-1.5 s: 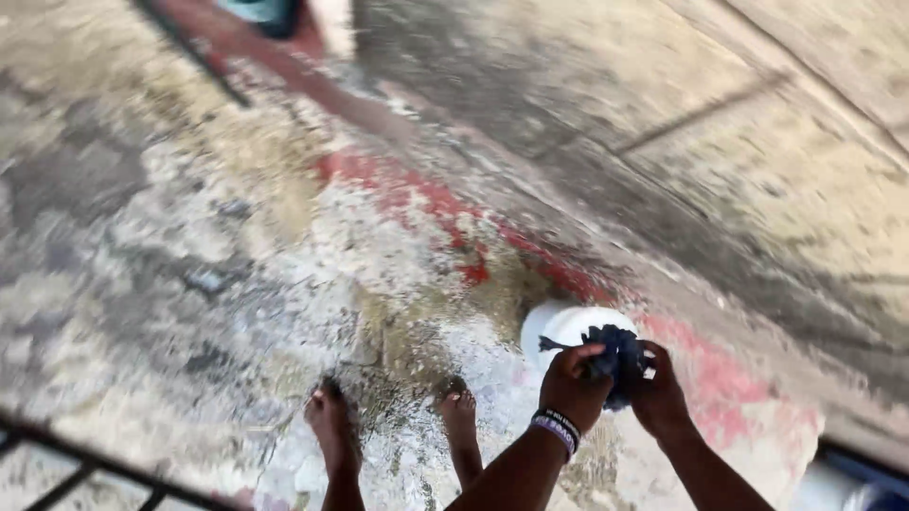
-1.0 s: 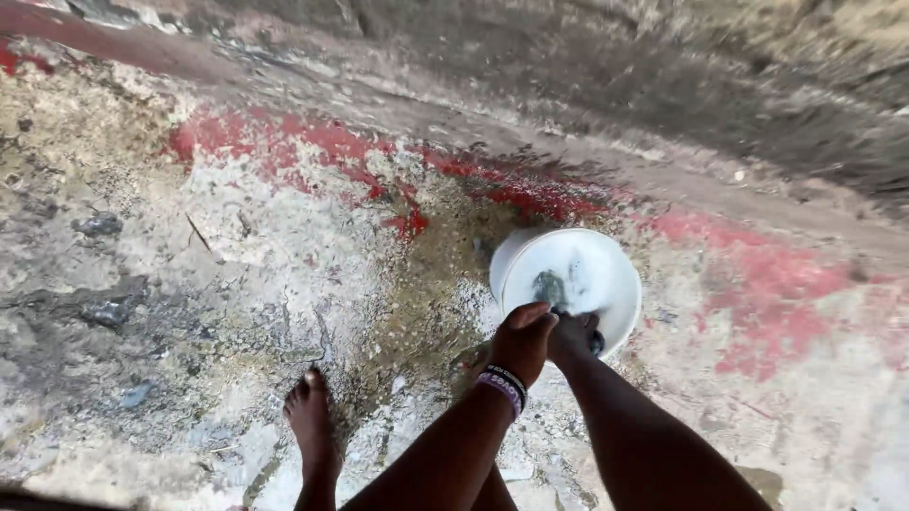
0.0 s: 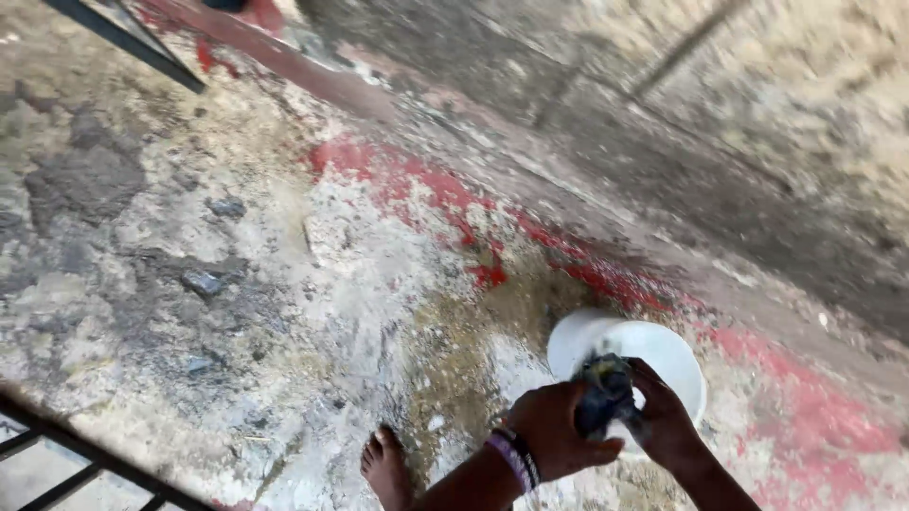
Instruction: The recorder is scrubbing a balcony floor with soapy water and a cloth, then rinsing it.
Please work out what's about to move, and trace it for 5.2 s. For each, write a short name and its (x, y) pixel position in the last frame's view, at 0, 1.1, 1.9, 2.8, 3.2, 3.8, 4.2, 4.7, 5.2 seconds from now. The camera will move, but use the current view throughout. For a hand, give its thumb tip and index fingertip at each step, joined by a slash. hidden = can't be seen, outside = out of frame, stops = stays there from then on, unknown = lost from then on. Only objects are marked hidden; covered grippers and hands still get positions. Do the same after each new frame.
dark blue cloth: (604, 395) (338, 174) (346, 333) (138, 427) (159, 455) outside (233, 465) (396, 341) (457, 447)
left hand: (469, 436)/(459, 406) (351, 221)/(329, 187) (320, 324)/(316, 319) (115, 427)/(122, 400) (147, 464)/(139, 455) outside (275, 468)/(238, 476) (429, 341)/(394, 330) (430, 477)/(427, 459)
right hand: (617, 417)/(621, 363) (359, 236)/(356, 198) (387, 316)/(381, 303) (161, 460)/(135, 439) (180, 467)/(156, 468) (263, 488)/(249, 499) (245, 441)/(213, 457) (437, 278)/(402, 280) (494, 441)/(489, 428)

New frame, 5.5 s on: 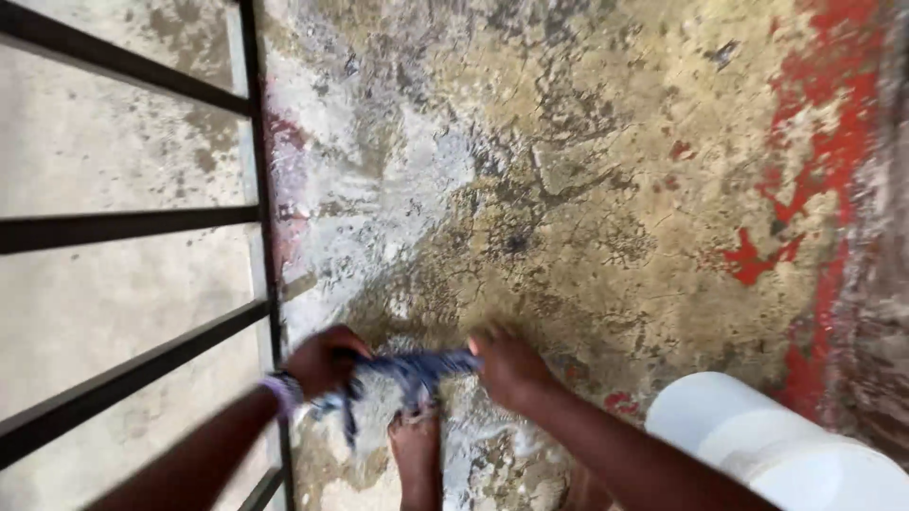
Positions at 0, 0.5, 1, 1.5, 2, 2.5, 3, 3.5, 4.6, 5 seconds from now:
dark blue cloth: (405, 372) (359, 288) (522, 406) outside (702, 477) outside outside outside outside outside
white plastic bucket: (774, 454) (774, 454) (774, 454) (774, 454) (758, 469) outside outside stops
left hand: (353, 361)/(364, 356) (362, 349)/(328, 297) (518, 431)/(494, 406) outside outside outside outside outside outside outside
right hand: (485, 363)/(478, 347) (388, 327)/(368, 276) (541, 406)/(529, 389) outside (691, 510)/(697, 485) outside outside outside outside outside

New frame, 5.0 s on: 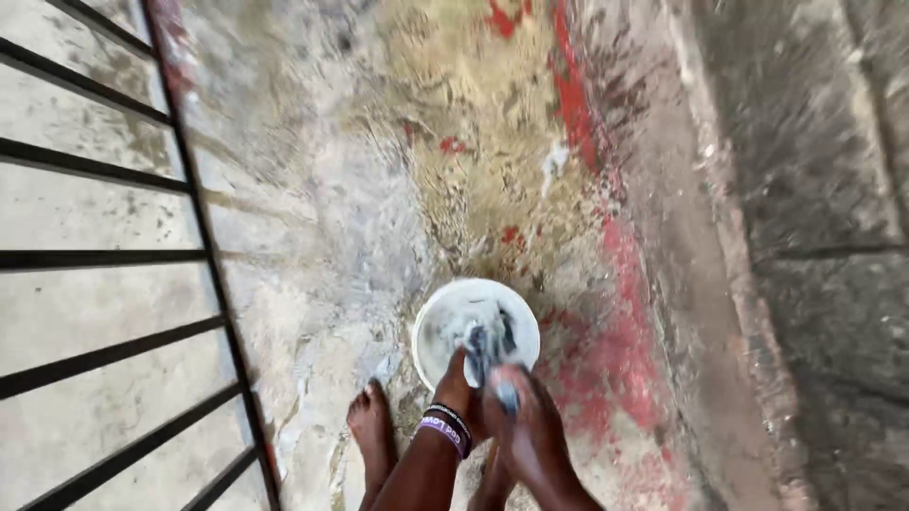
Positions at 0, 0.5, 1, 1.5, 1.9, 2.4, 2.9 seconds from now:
dark blue cloth: (490, 366) (502, 431) (488, 439) (551, 459) (504, 436) (452, 368) (426, 371)
left hand: (461, 345)/(505, 353) (519, 397)/(535, 410) (480, 410)/(523, 426) (363, 426)/(362, 416) (479, 442)/(479, 443) (494, 384)/(499, 383) (445, 356)/(458, 371)
right hand: (489, 390)/(507, 363) (530, 328)/(523, 332) (498, 388)/(507, 357) (639, 440)/(521, 373) (481, 397)/(474, 376) (474, 336)/(483, 346) (532, 353)/(520, 344)

